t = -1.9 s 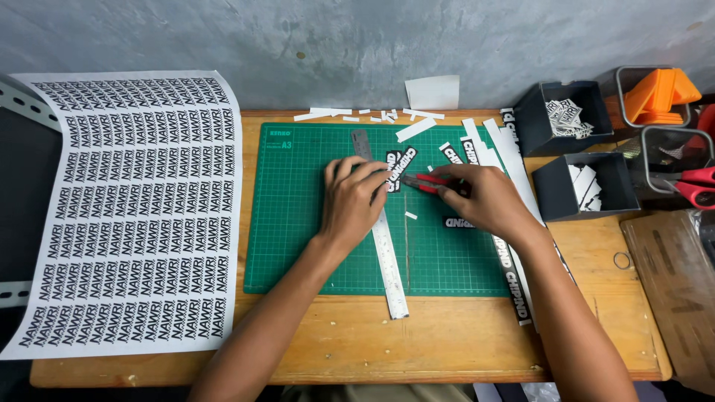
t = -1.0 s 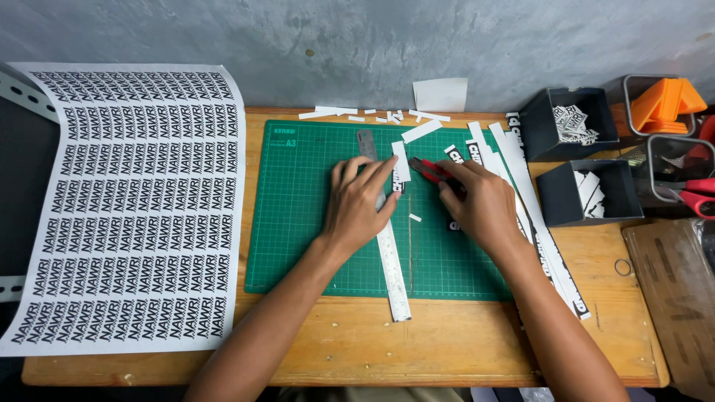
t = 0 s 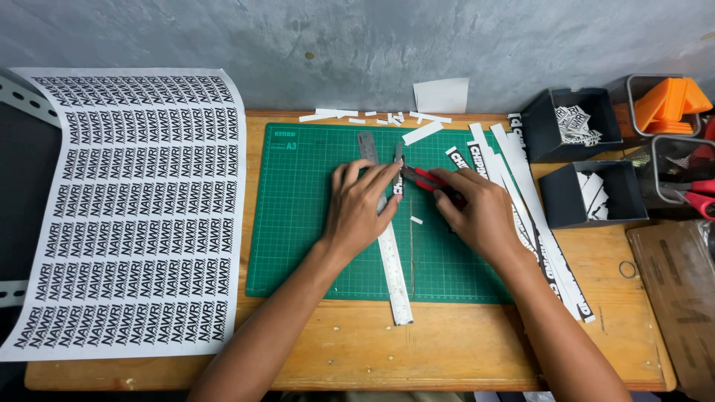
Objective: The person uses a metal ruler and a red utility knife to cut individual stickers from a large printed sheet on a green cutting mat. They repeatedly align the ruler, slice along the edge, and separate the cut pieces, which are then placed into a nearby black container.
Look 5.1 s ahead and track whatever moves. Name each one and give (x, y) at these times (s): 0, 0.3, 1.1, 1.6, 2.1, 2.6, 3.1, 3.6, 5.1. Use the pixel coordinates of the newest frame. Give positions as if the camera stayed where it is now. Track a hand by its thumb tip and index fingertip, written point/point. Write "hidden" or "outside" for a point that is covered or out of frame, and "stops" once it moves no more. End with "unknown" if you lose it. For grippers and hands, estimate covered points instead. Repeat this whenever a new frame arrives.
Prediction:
red utility knife: (428, 180) (426, 181) (429, 190) (428, 189) (458, 193) (617, 230) (653, 225) (607, 260) (680, 241)
small bunch of cut CHIPIND stickers: (399, 173) (400, 173) (400, 176) (401, 174) (422, 176) (598, 190) (632, 187) (633, 200) (619, 201)
left hand: (397, 197)/(401, 165) (398, 197)/(400, 169) (387, 190)/(396, 180) (394, 189)/(398, 178) (414, 190)/(417, 177) (565, 209)/(580, 197) (612, 204)/(619, 189) (545, 196)/(554, 193) (630, 206)/(646, 199)
right hand: (439, 194)/(433, 173) (438, 195)/(433, 174) (442, 199)/(433, 180) (441, 199)/(432, 179) (464, 206)/(454, 182) (619, 244)/(621, 217) (660, 237)/(659, 217) (620, 275)/(606, 248) (683, 252)/(680, 232)

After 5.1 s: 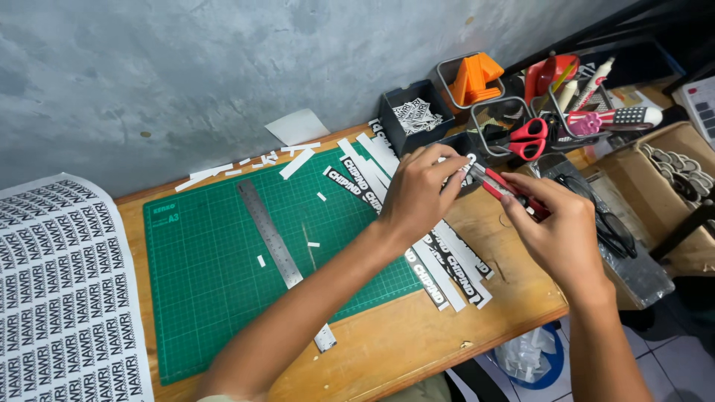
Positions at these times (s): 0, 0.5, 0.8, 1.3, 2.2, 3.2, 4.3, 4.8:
red utility knife: (503, 189) (486, 201) (499, 195) (501, 192) (440, 234) (369, 274) (305, 244) (289, 254)
long CHIPIND sticker strip: (400, 237) (400, 237) (400, 237) (400, 237) (400, 237) (360, 239) (317, 250) (296, 231)
left hand: (461, 173)/(469, 163) (446, 172)/(452, 169) (437, 186)/(439, 184) (460, 165)/(456, 171) (389, 253)/(393, 236) (316, 264)/(309, 229) (255, 269)/(260, 256) (255, 271)/(256, 265)
right hand: (507, 197)/(501, 181) (502, 208)/(491, 188) (507, 204)/(498, 187) (514, 204)/(501, 187) (434, 253)/(435, 224) (382, 290)/(366, 258) (313, 257)/(307, 233) (299, 266)/(290, 246)

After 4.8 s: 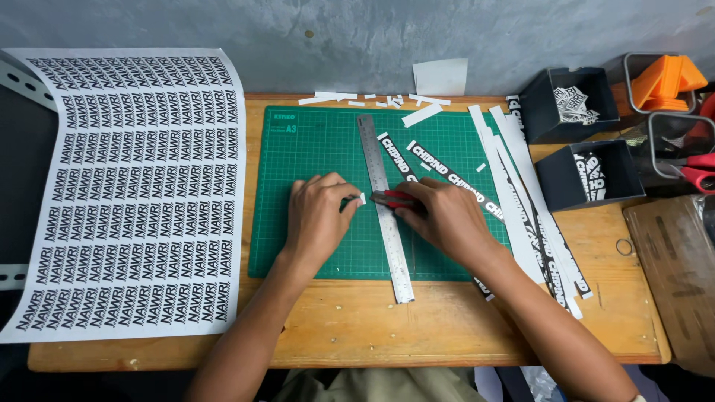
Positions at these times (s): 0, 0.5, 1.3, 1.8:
red utility knife: (395, 200) (387, 203) (467, 168) (455, 192)
small white paper scrap: (362, 199) (361, 200) (418, 202) (418, 202)
left hand: (356, 204)/(359, 199) (356, 203)/(361, 197) (403, 201)/(409, 190) (409, 211)/(410, 213)
right hand: (402, 214)/(399, 192) (391, 217)/(388, 194) (478, 184)/(471, 159) (469, 204)/(452, 181)

